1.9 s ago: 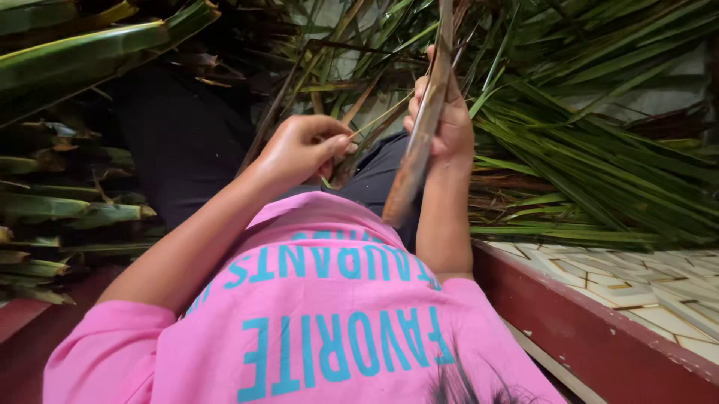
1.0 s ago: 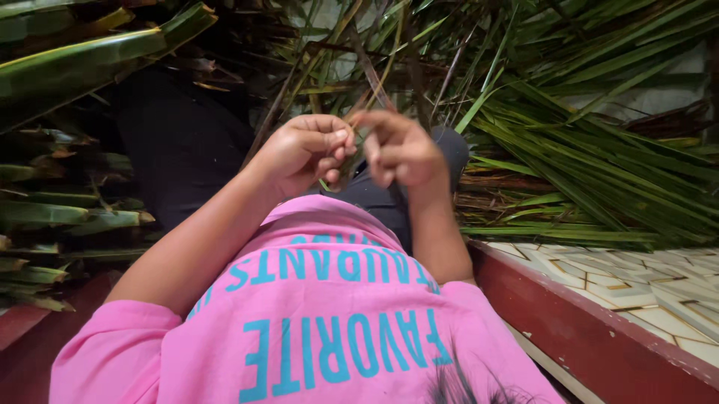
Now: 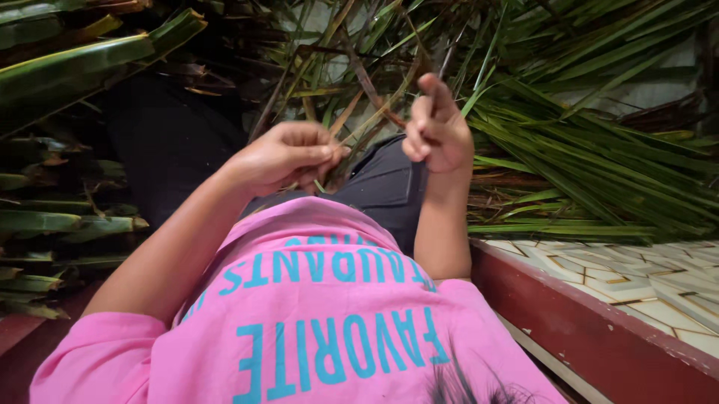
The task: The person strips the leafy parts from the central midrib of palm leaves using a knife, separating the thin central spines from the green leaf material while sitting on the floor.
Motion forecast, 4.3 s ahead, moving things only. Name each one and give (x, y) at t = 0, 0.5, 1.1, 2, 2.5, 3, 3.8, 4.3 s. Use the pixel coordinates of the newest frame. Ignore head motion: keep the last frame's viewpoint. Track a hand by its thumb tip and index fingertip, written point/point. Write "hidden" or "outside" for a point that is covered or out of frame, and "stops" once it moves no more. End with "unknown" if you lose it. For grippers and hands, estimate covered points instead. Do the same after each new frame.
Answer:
knife with black handle: (425, 129) (430, 118) (467, 96) (393, 122) (413, 92) (378, 105) (391, 109) hidden
thin palm midrib: (365, 129) (376, 131) (357, 94) (341, 130) (55, 281) hidden hidden hidden
dry brown leaf strip: (270, 107) (270, 107) (270, 107) (270, 107) (270, 107) (270, 107) (270, 107) (272, 182)
left hand: (336, 158)/(336, 166) (353, 161)/(345, 170) (339, 124)/(336, 131) (329, 148)/(338, 151) outside outside (177, 213)/(178, 218) (283, 212)/(278, 213)
right hand: (425, 133)/(424, 86) (431, 127)/(427, 81) (480, 88)/(484, 48) (398, 132)/(391, 98) (432, 67)/(432, 49) (372, 85)/(367, 67) (387, 97)/(385, 78) (299, 130)/(297, 129)

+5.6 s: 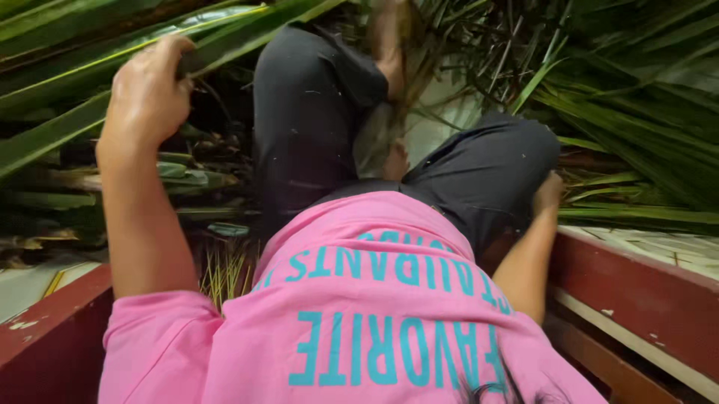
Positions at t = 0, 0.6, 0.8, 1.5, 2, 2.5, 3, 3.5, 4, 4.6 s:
knife with black handle: hidden hidden hidden hidden (474, 141) (469, 120) (448, 82) (465, 85) (463, 87) (476, 56)
long green palm leaf: (124, 54) (124, 54) (124, 54) (124, 54) (124, 54) (94, 29) (293, 73) (366, 106) (267, 132) (271, 164)
long green palm leaf: (95, 112) (93, 114) (82, 103) (101, 127) (146, 132) stops
left hand: (189, 91)/(188, 52) (157, 80)/(189, 36) (117, 99)/(145, 52) (103, 135)/(95, 93) (136, 133)/(114, 84) (11, 69)/outside (367, 51)/(387, 27) (451, 67)/(439, 67) (450, 74)/(449, 82) (447, 77)/(437, 87)
right hand: (555, 166)/(535, 168) (492, 124)/(490, 110) (487, 134)/(485, 119) (452, 130)/(448, 116) (469, 143)/(471, 129) (468, 117)/(475, 109) (448, 100)/(456, 70) (466, 83)/(467, 74) (465, 103)/(473, 70) (473, 57)/(483, 31)

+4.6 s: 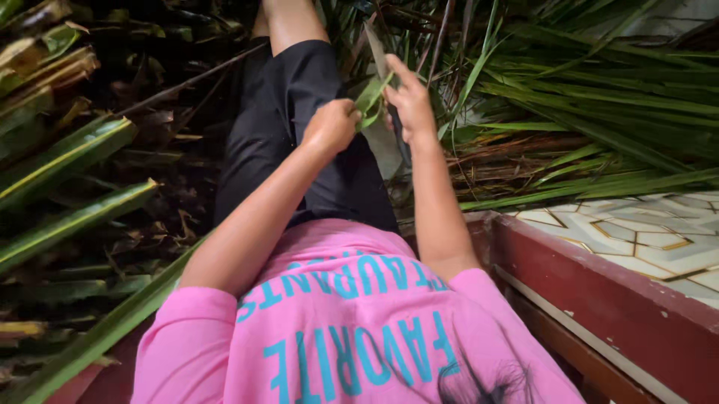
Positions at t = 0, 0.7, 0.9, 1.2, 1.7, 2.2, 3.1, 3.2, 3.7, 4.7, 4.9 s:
knife with black handle: (388, 90) (381, 139) (375, 133) (368, 111) (368, 114) (367, 129) (365, 127) (359, 125) (429, 62) (414, 137) (385, 152)
long green palm leaf: (185, 260) (207, 233) (218, 218) (233, 211) (196, 262) (197, 259) (223, 227) (226, 221) (230, 218) (192, 261) (169, 295)
left hand: (361, 119)/(353, 130) (346, 119)/(358, 119) (350, 125)/(349, 126) (352, 122)/(353, 121) (371, 117)/(352, 127) (356, 121)/(348, 135) (349, 122)/(348, 121) (341, 121)/(338, 120) (350, 131)/(342, 131) (351, 122)/(345, 126) (364, 124)/(359, 131)
right hand: (384, 93)/(390, 60) (376, 144)/(375, 107) (373, 141)/(371, 108) (365, 114)/(366, 101) (374, 135)/(380, 110) (375, 143)/(380, 105) (372, 143)/(370, 119) (367, 143)/(360, 123) (427, 81)/(437, 56) (421, 95)/(407, 94) (382, 143)/(379, 112)

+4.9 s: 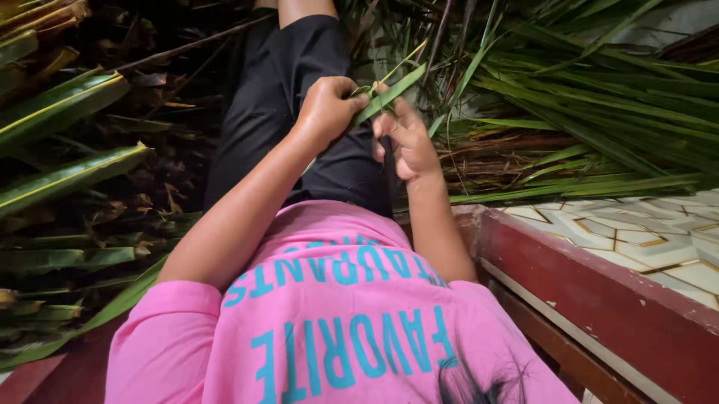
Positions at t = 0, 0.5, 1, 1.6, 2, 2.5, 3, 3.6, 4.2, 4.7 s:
knife with black handle: (385, 135) (454, 85) (439, 96) (440, 100) (457, 132) (406, 120) (389, 155) (377, 113) (381, 114) (382, 151)
long green palm leaf: (157, 267) (204, 222) (206, 217) (201, 179) (365, 34) (404, 59) (384, 54) (381, 60) (376, 55) (385, 54)
left hand: (365, 106)/(360, 113) (361, 119)/(350, 125) (357, 129)/(351, 138) (387, 154)/(389, 156) (437, 140)/(429, 145) (385, 154)/(378, 150) (367, 125)/(366, 126) (342, 157)/(342, 153) (348, 136)/(343, 143) (337, 129)/(333, 134)
right hand: (383, 124)/(381, 94) (455, 74)/(471, 45) (435, 90)/(433, 68) (424, 106)/(414, 90) (414, 161)/(414, 157) (378, 123)/(381, 128) (377, 142)/(381, 102) (375, 117)/(383, 86) (379, 108)/(380, 76) (369, 137)/(366, 104)

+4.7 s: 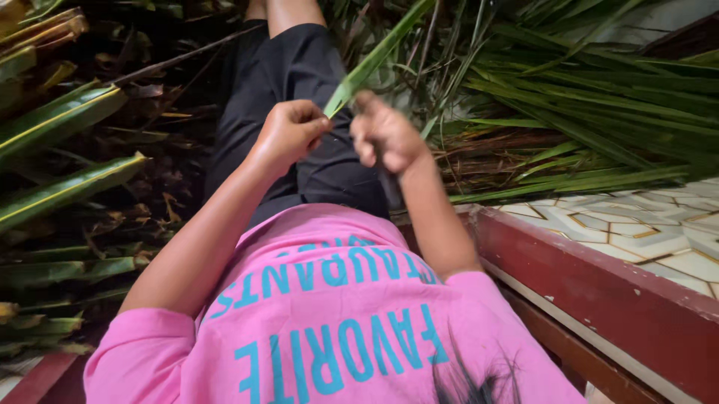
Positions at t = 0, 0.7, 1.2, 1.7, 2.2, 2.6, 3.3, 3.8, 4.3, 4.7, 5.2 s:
knife with black handle: (376, 151) (396, 92) (377, 118) (375, 119) (379, 123) (394, 118) (358, 141) (394, 88) (377, 115) (418, 100) (393, 101)
long green palm leaf: (376, 56) (352, 90) (356, 87) (341, 95) (352, 89) (350, 101) (345, 96) (342, 102) (346, 93) (327, 94) (340, 110)
left hand: (331, 131)/(328, 136) (268, 185)/(253, 197) (349, 117)/(343, 114) (315, 145)/(313, 138) (351, 128)/(344, 118) (328, 154)/(323, 147) (335, 138)/(326, 136) (319, 168)/(310, 159) (330, 130)/(331, 140) (304, 146)/(310, 148) (312, 159)/(326, 141)
right hand: (363, 138)/(359, 106) (396, 87)/(397, 67) (375, 101)/(374, 79) (370, 94)/(370, 74) (372, 94)/(374, 87) (389, 92)/(385, 94) (357, 153)/(347, 120) (393, 89)/(397, 51) (379, 112)/(374, 80) (420, 77)/(409, 76) (394, 99)/(394, 71)

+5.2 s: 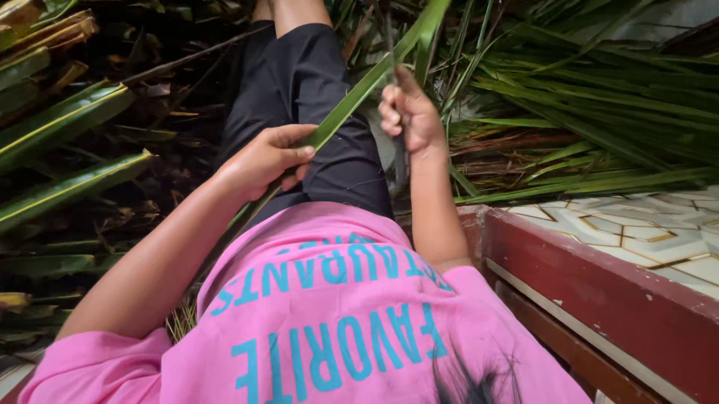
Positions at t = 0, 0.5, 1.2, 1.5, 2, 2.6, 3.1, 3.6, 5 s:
knife with black handle: (395, 101) (360, 127) (408, 98) (407, 114) (401, 120) (397, 123) (457, 89) (381, 134) (433, 104)
long green palm leaf: (343, 110) (348, 87) (348, 108) (349, 110) (360, 105) (381, 73) (365, 107) (347, 94) (337, 130)
left hand: (314, 159)/(328, 141) (348, 106)/(347, 117) (339, 135)/(338, 145) (358, 143)/(358, 128) (359, 125)/(361, 132) (386, 85)/(378, 91) (338, 134)/(341, 134) (338, 115)/(341, 110) (305, 165)/(310, 173)
right hand: (396, 99)/(396, 71) (360, 139)/(354, 101) (409, 94)/(411, 57) (436, 70)/(414, 58) (406, 99)/(409, 68) (399, 109)/(405, 67) (466, 67)/(479, 31) (378, 142)/(367, 108) (429, 100)/(422, 69)

